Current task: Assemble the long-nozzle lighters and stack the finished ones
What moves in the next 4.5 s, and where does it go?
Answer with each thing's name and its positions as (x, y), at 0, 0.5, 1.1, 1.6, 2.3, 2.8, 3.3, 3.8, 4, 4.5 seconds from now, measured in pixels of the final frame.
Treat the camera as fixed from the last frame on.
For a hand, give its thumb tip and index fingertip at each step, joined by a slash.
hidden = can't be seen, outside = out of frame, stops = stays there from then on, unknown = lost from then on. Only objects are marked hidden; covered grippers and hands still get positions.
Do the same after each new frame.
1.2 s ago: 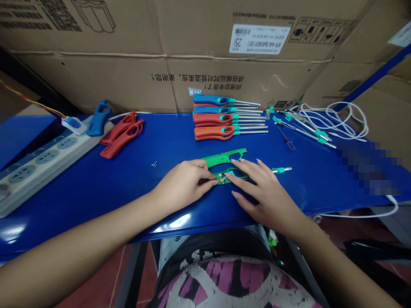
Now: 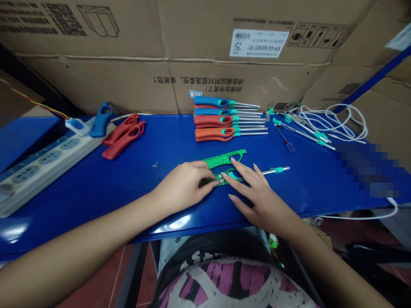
green lighter shell half: (223, 159) (223, 159) (223, 159) (223, 159) (223, 157) (224, 157) (223, 170) (221, 173) stops
left hand: (215, 182)/(217, 183) (222, 190)/(230, 182) (219, 187)/(232, 183) (219, 187)/(233, 183) (216, 181)/(228, 177) (210, 165)/(218, 153) (210, 179)/(214, 170) (209, 182)/(213, 172) stops
right hand: (234, 194)/(222, 174) (250, 193)/(239, 179) (253, 191)/(242, 183) (251, 191)/(242, 183) (241, 158)/(238, 159) (237, 151)/(233, 150) (235, 175)/(227, 162) (233, 179)/(226, 168) stops

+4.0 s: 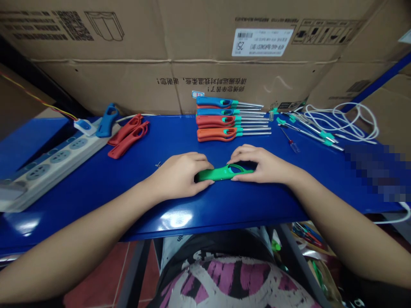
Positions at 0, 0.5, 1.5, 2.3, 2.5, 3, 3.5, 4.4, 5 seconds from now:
green long-nozzle lighter body: (230, 176) (230, 175) (227, 164) (218, 159) (214, 151) (220, 163) (220, 168) (221, 174) (226, 168)
green lighter shell half: (222, 174) (222, 173) (220, 163) (211, 163) (206, 155) (212, 166) (213, 170) (213, 176) (217, 168)
left hand: (211, 181)/(214, 172) (210, 181)/(212, 173) (215, 170)/(211, 164) (212, 156)/(207, 172) (206, 151)/(204, 164) (213, 160)/(202, 176) (216, 166)/(209, 180) (217, 172)/(210, 184) (219, 175)/(213, 173)
right hand: (234, 179)/(227, 168) (234, 181)/(227, 169) (231, 166)/(229, 161) (232, 162)/(225, 158) (246, 145)/(240, 134) (234, 159)/(233, 157) (236, 164)/(231, 163) (235, 168)/(232, 171) (237, 166)/(236, 164)

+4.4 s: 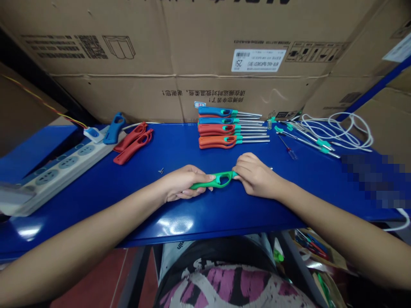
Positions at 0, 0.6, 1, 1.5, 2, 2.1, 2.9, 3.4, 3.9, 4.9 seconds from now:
green long-nozzle lighter body: (222, 180) (226, 174) (238, 174) (241, 176) (232, 180) (226, 181) (224, 182) (224, 181) (225, 180) (245, 173)
green lighter shell half: (215, 181) (218, 174) (227, 174) (229, 177) (225, 179) (222, 181) (221, 181) (221, 180) (221, 180) (234, 174)
small red-handled screwdriver: (288, 149) (288, 149) (296, 141) (307, 131) (181, 151) (177, 151) (176, 154) (178, 154) (178, 148) (232, 146)
tiny silver screw: hidden hidden hidden hidden hidden hidden hidden (162, 169) (158, 164) (211, 165)
left hand: (218, 178)/(211, 190) (220, 180)/(215, 179) (212, 181)/(214, 171) (212, 185)/(218, 174) (218, 189)/(222, 176) (218, 189)/(222, 175) (218, 188)/(222, 177) (218, 189)/(222, 177) (218, 189)/(222, 177) (217, 169)/(214, 159)
right hand: (235, 174)/(233, 177) (237, 172)/(236, 170) (265, 162)/(266, 158) (295, 132)/(291, 131) (182, 137)/(185, 147) (177, 137)/(180, 146) (176, 143)/(178, 151) (177, 140)/(179, 149) (181, 138)/(181, 146) (237, 128)/(235, 139)

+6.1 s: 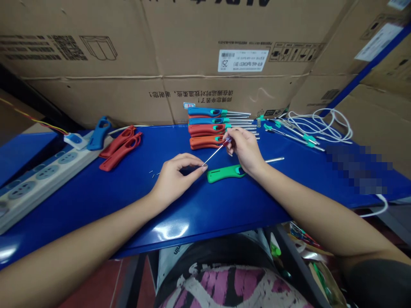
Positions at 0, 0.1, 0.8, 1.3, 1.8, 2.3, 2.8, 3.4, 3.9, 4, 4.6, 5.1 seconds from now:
green long-nozzle lighter body: (236, 171) (236, 171) (236, 171) (236, 171) (236, 171) (236, 171) (236, 171) (236, 171) (236, 171) (236, 171) (225, 174) (223, 176)
small red-handled screwdriver: (223, 146) (223, 146) (215, 153) (225, 149) (225, 149) (225, 150) (225, 150) (222, 153) (217, 152) (218, 153) (215, 154) (212, 156)
tiny silver screw: (204, 164) (204, 164) (205, 168) (206, 170) (206, 171) (207, 171) (207, 171) (209, 172) (210, 172) (211, 172) (211, 174) hidden
left hand: (206, 168)/(206, 167) (206, 168)/(206, 168) (208, 172)/(208, 174) (208, 173)/(208, 173) (208, 173)/(209, 173) (208, 174)/(209, 174) (209, 174)/(209, 174) (209, 176)/(209, 176) (215, 185)/(214, 171) (216, 187)/(215, 167) (211, 184)/(214, 172) (211, 183)/(211, 175)
right hand: (225, 127)/(225, 138) (225, 126)/(226, 138) (216, 140)/(217, 150) (228, 128)/(229, 143) (227, 130)/(227, 144) (228, 130)/(228, 145) (227, 132)/(228, 145) (216, 145)/(220, 137) (214, 152)/(210, 130) (215, 151)/(211, 131) (211, 157)/(205, 136) (210, 161)/(202, 138)

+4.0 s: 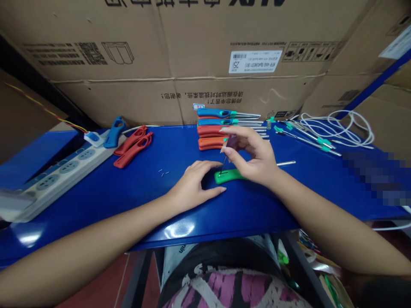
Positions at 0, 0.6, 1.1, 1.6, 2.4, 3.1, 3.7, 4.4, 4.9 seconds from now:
left hand: (223, 188)/(224, 168) (219, 185)/(222, 173) (219, 184)/(219, 177) stops
right hand: (224, 152)/(221, 132) (221, 158)/(215, 137) (219, 162)/(212, 139) (220, 159)/(214, 145) (221, 156)/(216, 145) (220, 155)/(213, 147) (218, 158)/(214, 153) (219, 156)/(219, 155) (216, 159)/(212, 148)

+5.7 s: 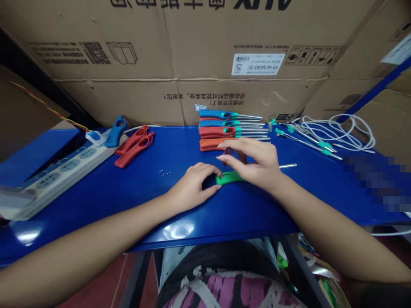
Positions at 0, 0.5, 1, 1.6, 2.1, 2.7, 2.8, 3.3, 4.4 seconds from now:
green long-nozzle lighter body: (238, 177) (242, 175) (236, 177) (234, 178) (236, 178) (233, 178) (232, 179) (226, 180) (242, 169)
green lighter shell half: (232, 177) (234, 176) (231, 177) (229, 178) (231, 178) (228, 178) (227, 178) (222, 179) (232, 169)
small red-handled screwdriver: (227, 157) (230, 160) (224, 161) (221, 162) (223, 161) (226, 158) (222, 157) (220, 161) (283, 150)
left hand: (220, 185)/(222, 178) (220, 185)/(222, 178) (220, 186)/(221, 178) (219, 186)/(221, 178) (219, 185)/(221, 177) (220, 185)/(222, 177) (220, 185)/(222, 176) (220, 185)/(222, 174) (217, 178)/(223, 167)
right hand: (221, 159)/(216, 150) (227, 153)/(220, 147) (225, 158)/(212, 152) (224, 157)/(210, 155) (224, 156)/(212, 152) (219, 159)/(213, 145) (223, 156)/(212, 145) (216, 165)/(210, 160) (288, 167)/(278, 164)

